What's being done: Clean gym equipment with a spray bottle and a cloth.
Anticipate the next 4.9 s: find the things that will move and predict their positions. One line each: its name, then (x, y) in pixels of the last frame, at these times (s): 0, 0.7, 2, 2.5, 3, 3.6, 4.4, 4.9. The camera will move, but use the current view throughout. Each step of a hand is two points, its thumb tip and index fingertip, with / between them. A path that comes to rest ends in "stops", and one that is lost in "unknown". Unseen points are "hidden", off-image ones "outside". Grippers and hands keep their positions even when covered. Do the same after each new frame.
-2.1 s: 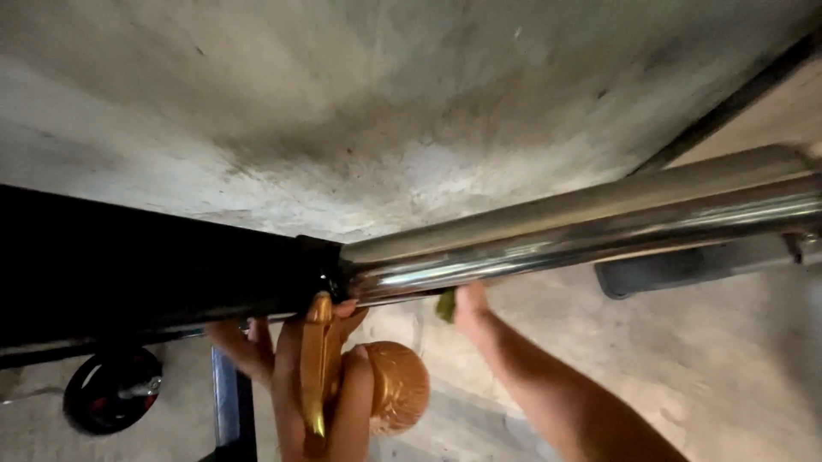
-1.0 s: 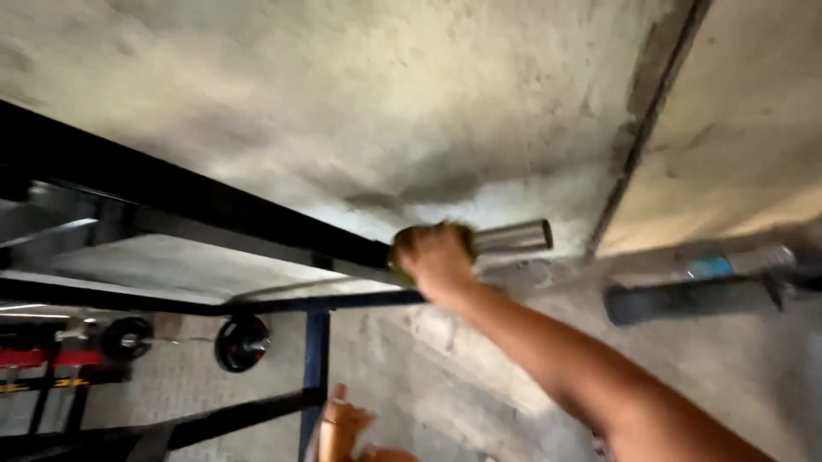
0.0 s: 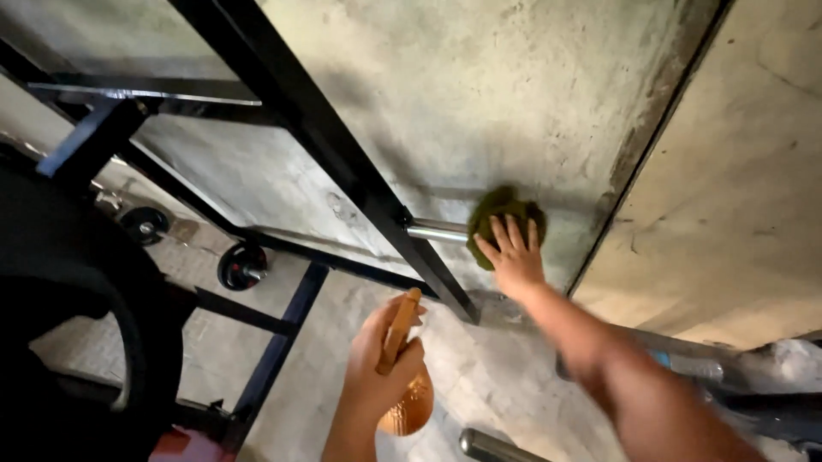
copper spray bottle: (402, 379) (382, 378) (377, 278) (384, 271) (357, 277) (375, 287) (372, 280) (385, 281)
green cloth: (505, 221) (503, 218) (576, 40) (501, 62) (488, 49) (396, 75) (491, 1) (408, 90)
left hand: (414, 343)/(410, 297) (387, 341)/(381, 303) (388, 239)/(383, 185) (395, 228)/(393, 191) (360, 238)/(357, 196) (373, 252)/(356, 209) (373, 249)/(356, 205) (382, 241)/(377, 212)
right hand: (500, 257)/(487, 229) (516, 248)/(494, 221) (515, 100)/(587, 15) (489, 129)/(477, 112) (448, 130)/(453, 92) (335, 111)/(335, 98) (432, 18)/(480, 3) (384, 115)/(362, 86)

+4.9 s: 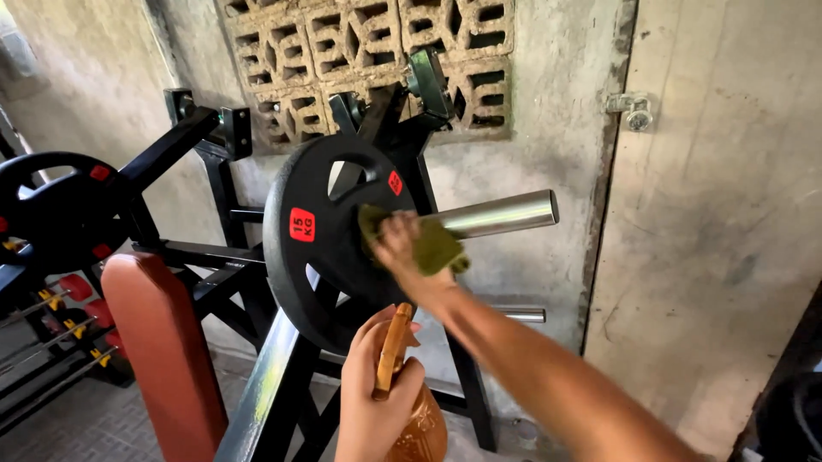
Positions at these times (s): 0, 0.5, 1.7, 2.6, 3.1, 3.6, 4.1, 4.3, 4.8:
copper spray bottle: (411, 406) (411, 412) outside outside outside outside outside outside outside
green cloth: (417, 241) (548, 210) (542, 255) outside outside outside outside outside outside
left hand: (410, 364)/(410, 335) (417, 369)/(410, 324) (436, 427)/(420, 369) outside outside outside outside outside outside
right hand: (395, 258)/(380, 233) (509, 195)/(509, 204) (486, 283)/(482, 280) outside outside outside outside outside outside

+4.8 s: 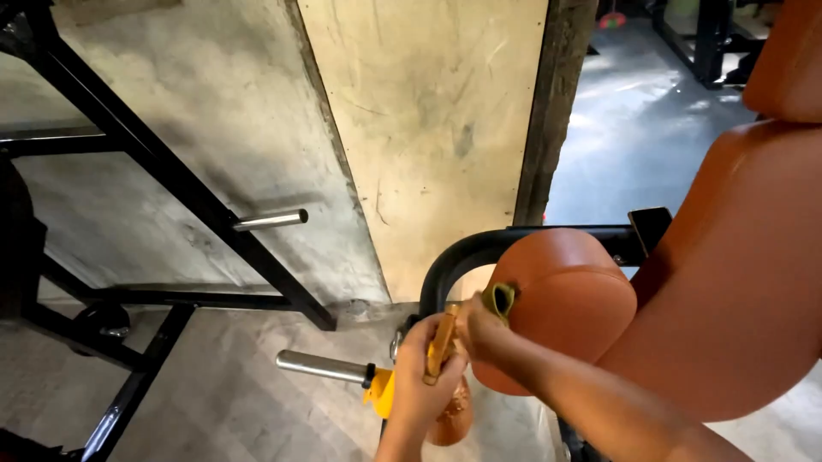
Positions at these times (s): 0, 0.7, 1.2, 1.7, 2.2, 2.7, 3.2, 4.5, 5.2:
copper spray bottle: (447, 389) (496, 370) (488, 380) (479, 375) (409, 398) (392, 403) (448, 408) (521, 418) (455, 434)
green cloth: (498, 300) (490, 232) (591, 288) (525, 270) (484, 356) (484, 321) (506, 328) (555, 294) (510, 419)
yellow machine arm with brown pad: (555, 308) (515, 327) (527, 316) (538, 327) (526, 295) (526, 295) (526, 295) (567, 339) (565, 321)
left hand: (459, 351)/(449, 319) (506, 335)/(502, 306) (504, 353)/(509, 334) (488, 344)/(491, 310) (414, 361)/(410, 328) (397, 366)/(382, 333) (463, 385)/(462, 355) (539, 401)/(547, 365) (463, 407)/(464, 380)
right hand: (466, 339)/(468, 331) (483, 248)/(486, 233) (595, 271)/(586, 265) (514, 285)/(527, 254) (481, 370)/(446, 358) (435, 337)/(437, 320) (524, 335)/(515, 321) (556, 277)/(543, 282) (541, 407)/(524, 395)

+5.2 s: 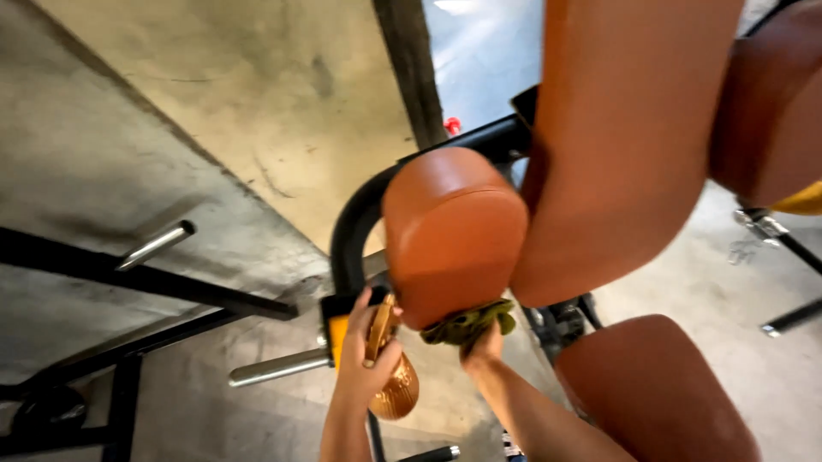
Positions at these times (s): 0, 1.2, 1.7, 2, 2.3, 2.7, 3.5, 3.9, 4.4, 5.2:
copper spray bottle: (390, 368) (366, 384) (371, 390) (381, 390) (385, 388) (443, 367) (519, 266) (475, 279) (454, 307) (490, 312)
green cloth: (467, 323) (434, 300) (461, 215) (456, 316) (497, 251) (471, 198) (597, 45) (539, 159) (514, 202) (527, 251)
left hand: (394, 341)/(393, 313) (368, 355)/(362, 324) (379, 362)/(377, 329) (391, 361)/(387, 330) (399, 356)/(397, 322) (456, 338)/(443, 298) (541, 227)/(525, 188) (490, 240)/(476, 209) (469, 273)/(466, 240) (505, 279)/(490, 252)
right hand: (494, 306)/(480, 297) (406, 307)/(409, 288) (435, 254)/(424, 205) (462, 343)/(437, 320) (505, 263)/(518, 231) (465, 237)/(464, 189) (535, 90)/(572, 32) (513, 193)/(511, 143) (488, 239)/(475, 205) (535, 274)/(505, 266)

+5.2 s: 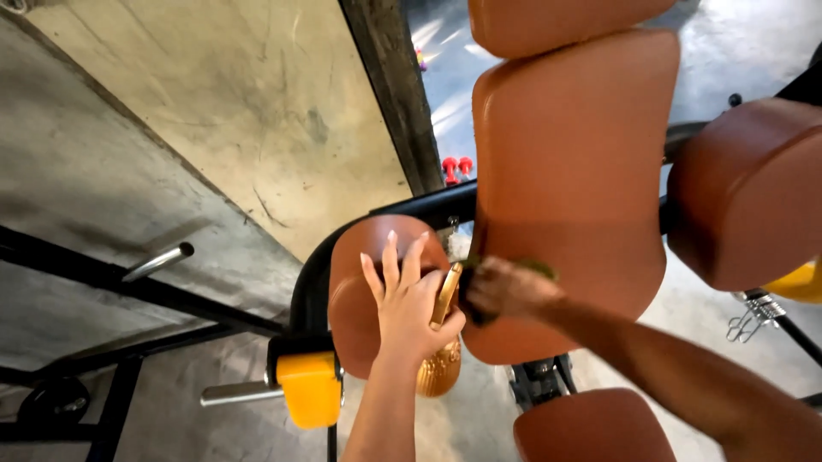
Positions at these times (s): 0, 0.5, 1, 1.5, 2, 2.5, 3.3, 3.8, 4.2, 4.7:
copper spray bottle: (439, 346) (449, 345) (453, 342) (452, 342) (476, 334) (553, 293) (491, 244) (485, 259) (482, 244) (490, 235)
green cloth: (495, 285) (483, 259) (539, 150) (671, 70) outside outside outside outside outside (583, 124)
left hand: (456, 315)/(445, 287) (464, 309)/(448, 290) (468, 303)/(449, 288) (466, 307)/(449, 285) (488, 296)/(469, 268) (568, 269)/(584, 209) (509, 182)/(499, 151) (493, 195)/(489, 168) (490, 177)/(489, 156) (511, 178)/(499, 142)
right hand: (501, 308)/(472, 298) (470, 304)/(457, 275) (499, 196)/(517, 149) (642, 91)/(698, 55) outside outside (452, 53)/outside outside outside (543, 173)/(600, 108)

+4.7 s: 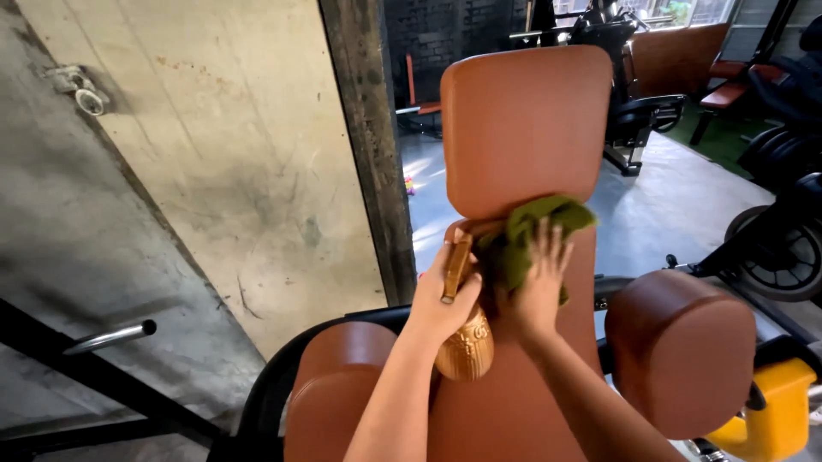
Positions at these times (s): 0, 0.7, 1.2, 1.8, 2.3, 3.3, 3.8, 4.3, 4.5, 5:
copper spray bottle: (462, 323) (415, 359) (409, 368) (430, 411) (420, 416) outside outside outside outside outside
green cloth: (529, 240) (443, 116) (449, 233) (554, 294) (521, 237) (429, 317) (453, 420) (511, 405) (516, 349) outside
left hand: (476, 276)/(465, 249) (418, 308)/(394, 259) (428, 323)/(417, 309) (448, 366)/(437, 345) (432, 375)/(434, 352) outside/(400, 441) outside/(401, 449) outside/(443, 454) (475, 461)/(454, 432) outside
right hand: (504, 277)/(539, 228) (417, 148)/(417, 100) (440, 265)/(426, 228) (537, 306)/(555, 290) (506, 236)/(554, 207) (410, 347)/(413, 305) (425, 452)/(411, 432) (510, 423)/(501, 392) (483, 376)/(544, 345) outside

